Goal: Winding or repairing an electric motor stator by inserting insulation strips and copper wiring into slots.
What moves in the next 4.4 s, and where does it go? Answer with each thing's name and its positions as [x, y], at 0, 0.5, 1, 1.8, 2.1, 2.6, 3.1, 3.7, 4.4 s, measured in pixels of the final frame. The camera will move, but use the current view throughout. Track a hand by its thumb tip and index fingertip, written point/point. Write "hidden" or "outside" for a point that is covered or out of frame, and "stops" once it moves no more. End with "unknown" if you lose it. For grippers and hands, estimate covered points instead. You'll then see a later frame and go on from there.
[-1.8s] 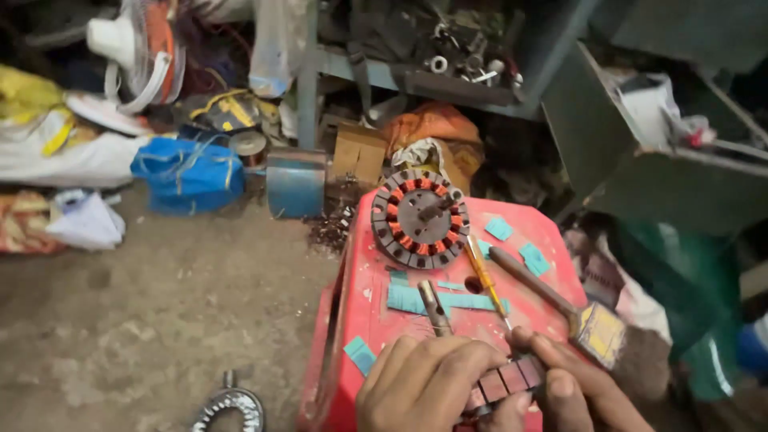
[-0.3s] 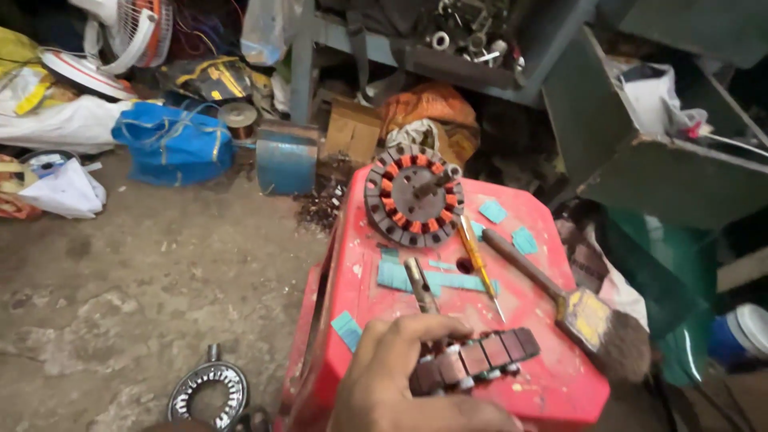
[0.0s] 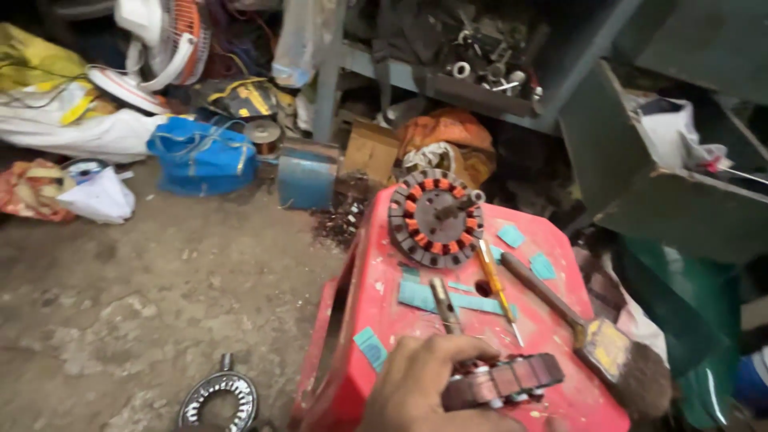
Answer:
copper-wound motor stator with steel shaft: [499, 382] [518, 404] [524, 427] outside outside outside outside [485, 400] [483, 411]
left hand: [500, 431]/[504, 424] [525, 409]/[512, 371] [527, 428]/[518, 400] outside outside outside/[524, 425] outside/[484, 419] [488, 415]/[459, 363] [473, 404]/[455, 358]
right hand: [673, 389]/[657, 379] [646, 425]/[636, 402] outside/[617, 425] outside/[594, 398] [605, 431]/[591, 395] outside/[582, 406] outside/[552, 397] [618, 304]/[606, 286] [537, 287]/[542, 293]

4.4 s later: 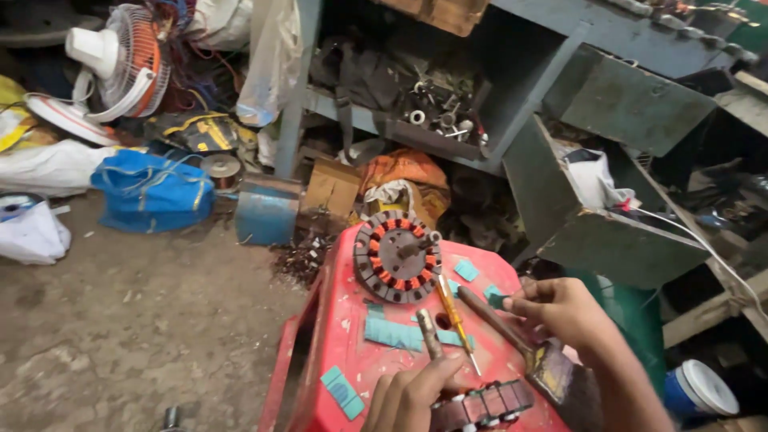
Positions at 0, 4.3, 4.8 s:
copper-wound motor stator with steel shaft: [480, 406] [511, 401] [513, 410]
left hand: [470, 402]/[454, 361] [508, 415]/[507, 383] [517, 412]/[512, 389]

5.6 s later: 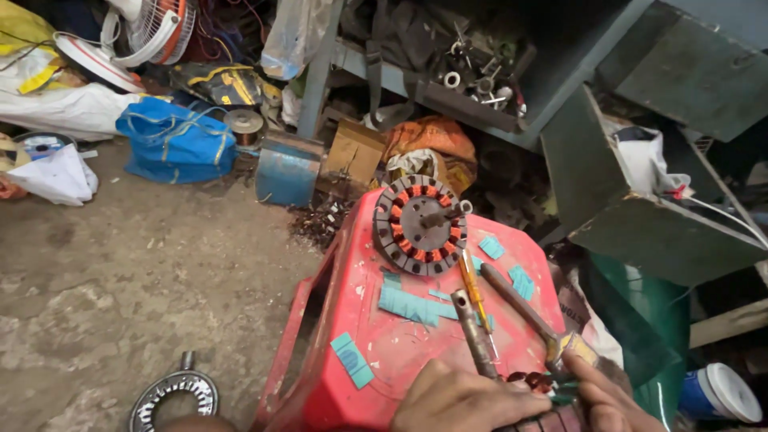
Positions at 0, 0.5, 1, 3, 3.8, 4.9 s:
copper-wound motor stator with steel shaft: [530, 410] [525, 415] [504, 395] [504, 372] [517, 398] [504, 426]
small green insulation strip: hidden hidden hidden [548, 424] [509, 415] outside
left hand: [534, 424]/[535, 401] [523, 429]/[527, 401] [497, 398]/[496, 367] outside/[515, 418] [509, 423]/[501, 352] outside/[517, 398]
right hand: [609, 395]/[581, 370] [596, 405]/[578, 375] [562, 388]/[554, 380] unknown

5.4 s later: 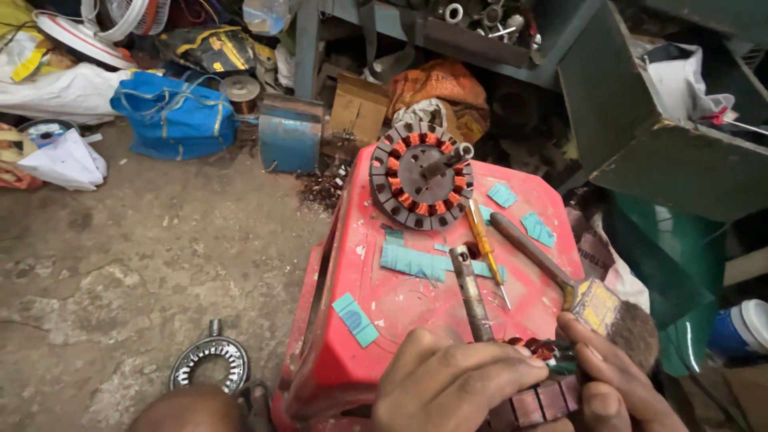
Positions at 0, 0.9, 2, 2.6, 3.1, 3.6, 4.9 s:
copper-wound motor stator with steel shaft: [528, 394] [525, 384] [519, 326] [486, 340] [494, 329] [478, 322] [516, 349]
small green insulation strip: hidden hidden hidden [558, 254] [527, 385] [562, 364] hidden
left hand: [553, 403]/[536, 367] [518, 387]/[528, 358] [535, 362]/[504, 281] [457, 354]/[478, 272] [520, 410]/[508, 386] [517, 395]/[500, 373] [509, 394]/[539, 323]
right hand: [604, 388]/[582, 352] [602, 379]/[582, 346] [659, 240]/[645, 225] [562, 268]/[568, 239] [516, 398]/[543, 404] [587, 387]/[604, 352] unknown

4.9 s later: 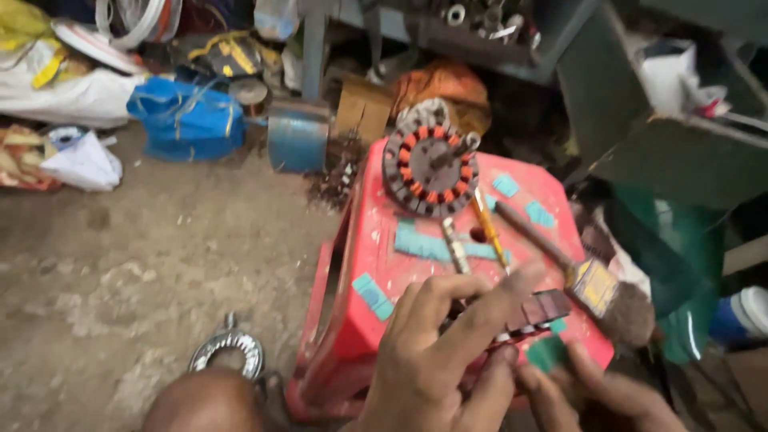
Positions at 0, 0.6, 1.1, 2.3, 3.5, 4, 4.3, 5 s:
copper-wound motor stator with steel shaft: [510, 317] [518, 345] [505, 358] [507, 369] [524, 345] [520, 332] [522, 333] [559, 378]
small green insulation strip: hidden hidden hidden hidden [608, 381] [548, 401] stops
left hand: [505, 358]/[530, 292] [496, 373]/[516, 319] [554, 412]/[511, 321] [540, 382]/[517, 347] [532, 378]/[576, 349] [542, 396]/[536, 372] [554, 392]/[544, 369] [543, 412]/[562, 343]

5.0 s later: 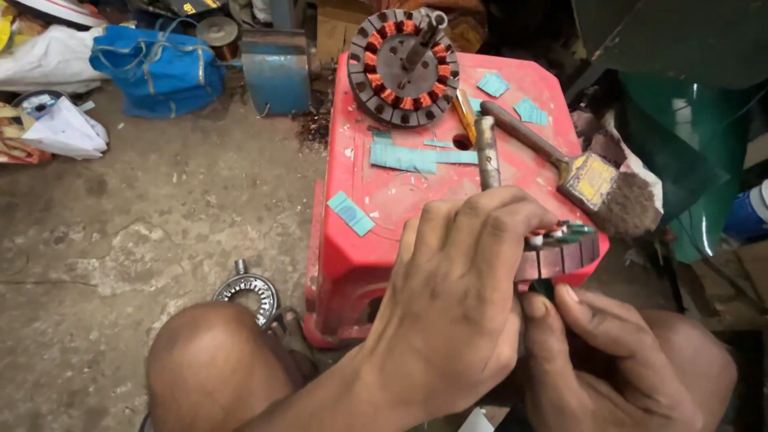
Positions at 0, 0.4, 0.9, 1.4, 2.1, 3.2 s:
copper-wound motor stator with steel shaft: [538, 254] [562, 223] [561, 189] [509, 117] [487, 113] [481, 122]
small green insulation strip: [542, 289] [570, 244] [562, 212] [526, 140] hidden hidden
left hand: [522, 294]/[538, 213] [541, 263]/[551, 202] [540, 229]/[556, 171] [489, 145]/[512, 86] [480, 138]/[485, 88] [523, 111]/[500, 72]
right hand: [535, 302]/[560, 300] [568, 259]/[593, 252] [573, 236]/[587, 213] [525, 160]/[552, 136] [500, 123]/[525, 111] [558, 112]/[532, 100]

